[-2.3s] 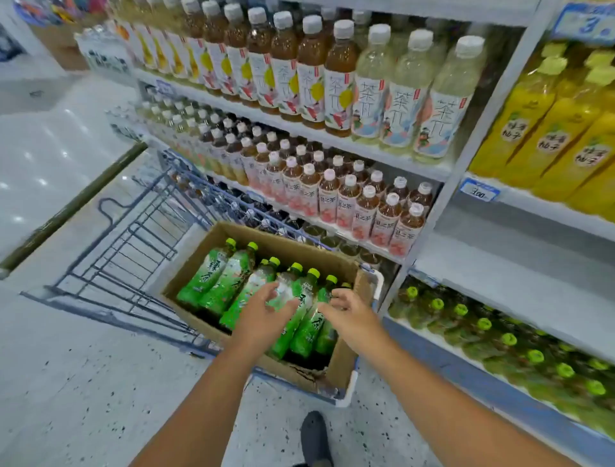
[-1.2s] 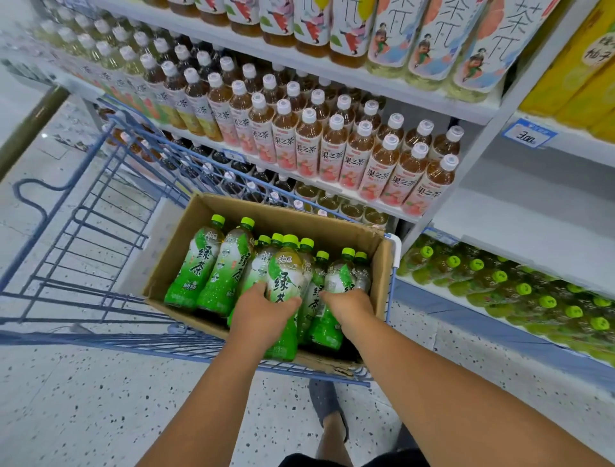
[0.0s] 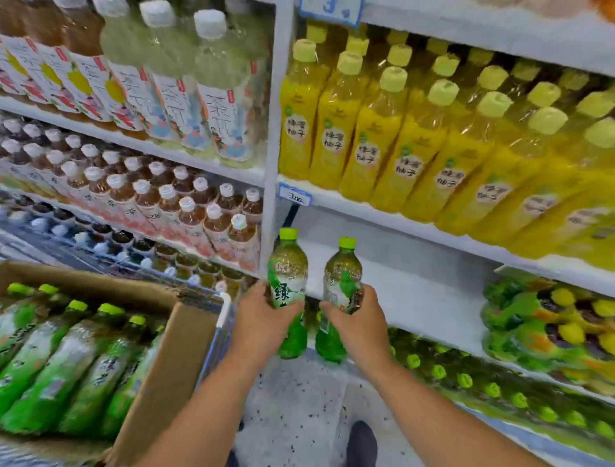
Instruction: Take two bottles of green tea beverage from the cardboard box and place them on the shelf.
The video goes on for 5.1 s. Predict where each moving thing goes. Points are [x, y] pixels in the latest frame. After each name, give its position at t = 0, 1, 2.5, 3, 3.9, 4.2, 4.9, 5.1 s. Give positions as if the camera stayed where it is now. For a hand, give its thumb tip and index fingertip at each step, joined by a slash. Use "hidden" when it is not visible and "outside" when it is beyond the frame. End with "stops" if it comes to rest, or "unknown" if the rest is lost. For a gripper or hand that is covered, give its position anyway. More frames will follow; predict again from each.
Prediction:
green tea bottle: [287, 294] [319, 237] [337, 169] [337, 164] [332, 191] stops
green tea bottle: [339, 300] [359, 244] [361, 176] [361, 171] [353, 198] stops
left hand: [305, 299]/[292, 290] [328, 249]/[317, 231] [340, 187]/[332, 170] [339, 186]/[332, 175] [334, 235]/[312, 217] [296, 329]/[270, 305] [54, 380]/[17, 362] [40, 363]/[7, 346]
right hand: [322, 302]/[346, 290] [338, 251]/[364, 239] [346, 192]/[364, 185] [347, 190]/[360, 183] [338, 233]/[352, 221] [294, 300]/[305, 282] [61, 374]/[101, 349] [56, 361]/[100, 345]

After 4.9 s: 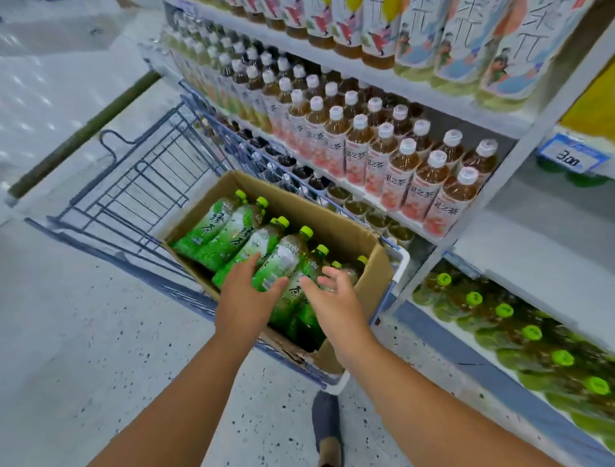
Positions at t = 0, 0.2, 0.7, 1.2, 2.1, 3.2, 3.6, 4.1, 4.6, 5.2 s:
green tea bottle: [252, 252] [252, 252] [256, 247] [258, 242] [558, 276] [592, 218] [605, 210] outside outside outside
green tea bottle: [282, 263] [282, 263] [276, 263] [297, 258] outside outside outside outside outside outside
left hand: [285, 274]/[258, 250] [268, 257]/[244, 236] [261, 254]/[246, 243] [265, 238]/[250, 232] [571, 287]/[527, 262] [580, 242]/[584, 217] [585, 248]/[578, 225] outside outside outside
right hand: [303, 272]/[321, 262] [289, 260]/[310, 258] [254, 252]/[277, 268] [285, 253]/[299, 253] outside [609, 266]/outside [607, 255]/outside outside outside outside

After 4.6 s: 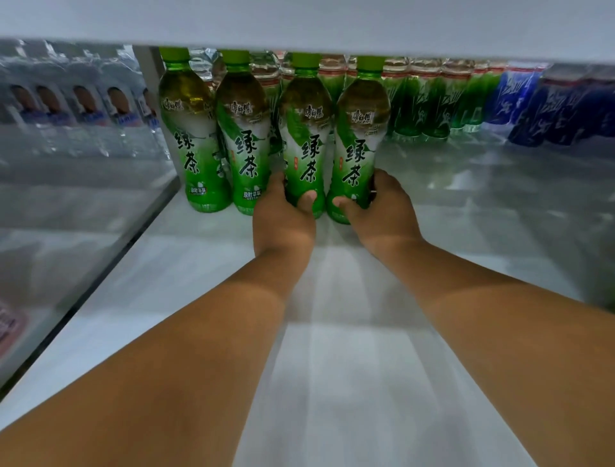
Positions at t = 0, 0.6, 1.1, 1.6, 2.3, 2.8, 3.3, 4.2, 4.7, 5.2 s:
green tea bottle: [192, 135] [192, 135] [192, 135] [191, 134] [171, 123] [168, 137] stops
green tea bottle: [245, 135] [245, 135] [245, 135] [235, 134] [218, 122] [217, 139] stops
green tea bottle: [306, 138] [305, 128] [305, 130] [305, 130] [305, 130] [305, 130] [290, 122] [280, 147] stops
green tea bottle: [358, 141] [354, 132] [355, 135] [351, 133] [351, 133] [351, 133] [337, 127] [326, 172] stops
left hand: [310, 190]/[288, 168] [306, 177]/[290, 156] [300, 188]/[289, 176] [212, 188]/[191, 164] [202, 174]/[190, 153] [298, 181]/[270, 162] [299, 175]/[276, 165] [216, 227]/[161, 208] unknown
right hand: [336, 200]/[357, 182] [334, 187]/[351, 170] [332, 190]/[358, 171] [234, 202]/[255, 179] [219, 178]/[265, 156] [346, 185]/[393, 168] [319, 184]/[339, 166] [282, 234]/[320, 201] unknown

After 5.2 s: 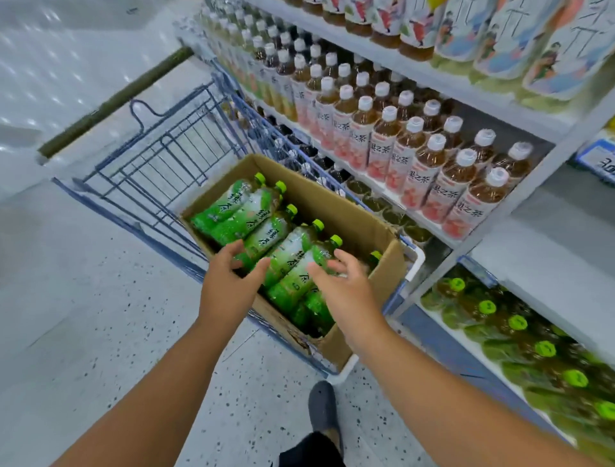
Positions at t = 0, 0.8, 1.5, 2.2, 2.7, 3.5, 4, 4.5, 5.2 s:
green tea bottle: [249, 214] [252, 204] [331, 210] outside outside outside outside outside outside
green tea bottle: [302, 276] [304, 271] [386, 233] outside outside outside outside outside outside
left hand: [267, 255]/[243, 237] [260, 216]/[244, 197] [338, 215]/[317, 203] outside/[603, 294] outside outside outside outside outside
right hand: [312, 255]/[334, 243] [290, 256]/[320, 272] [370, 224]/[401, 225] outside outside outside outside outside outside

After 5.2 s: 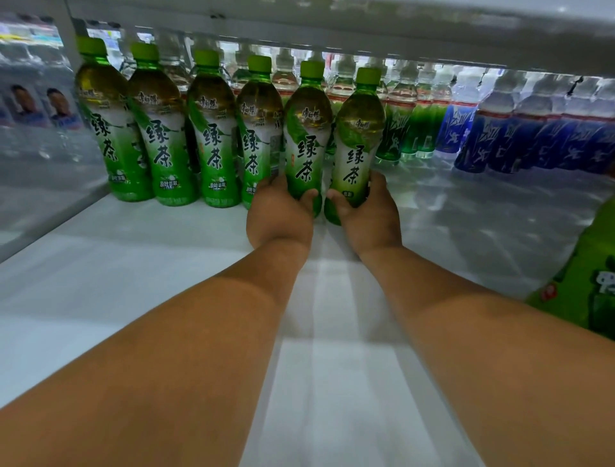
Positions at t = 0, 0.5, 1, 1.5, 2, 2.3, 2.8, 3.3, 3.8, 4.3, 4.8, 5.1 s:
green tea bottle: [307, 140] [293, 124] stops
green tea bottle: [356, 146] [357, 163] stops
green tea bottle: hidden hidden hidden hidden hidden hidden hidden hidden hidden hidden [127, 293] [261, 227]
green tea bottle: hidden hidden hidden hidden hidden hidden hidden hidden hidden hidden [387, 300] [412, 242]
left hand: [314, 188]/[292, 179] [280, 240]/[241, 224] unknown
right hand: [328, 191]/[354, 179] [343, 240]/[373, 228] unknown

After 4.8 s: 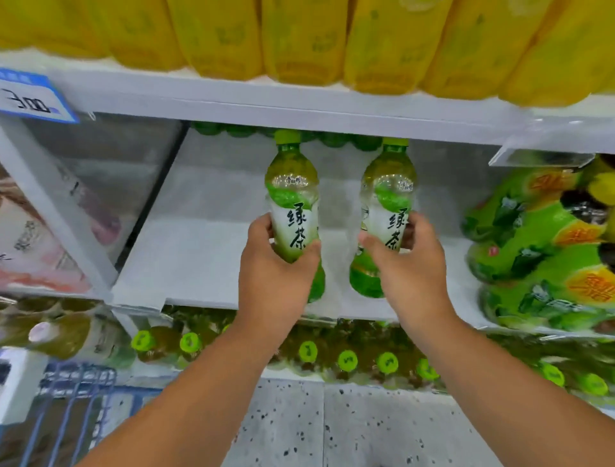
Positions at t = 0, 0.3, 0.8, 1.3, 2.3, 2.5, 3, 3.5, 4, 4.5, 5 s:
green tea bottle: [295, 217] [331, 182] [360, 148] [354, 122] [183, 111] [183, 105] [189, 94] [175, 131] [175, 131] [175, 131] hidden
green tea bottle: [383, 218] [400, 188] [424, 163] [420, 111] [374, 127] [374, 127] [374, 127] [374, 127] hidden hidden hidden
left hand: [319, 239]/[286, 214] [347, 214]/[324, 183] [373, 182]/[348, 147] [365, 159]/[345, 126] [200, 134]/[180, 116] [200, 130]/[179, 110] [204, 121]/[187, 108] [201, 170]/[170, 151] outside unknown
right hand: [362, 232]/[387, 210] [378, 199]/[407, 184] [391, 192]/[419, 174] [394, 140]/[414, 128] [303, 154]/[325, 138] [251, 148]/[276, 130] [230, 152]/[256, 133] [224, 173]/[249, 150] [31, 403]/[97, 317] unknown

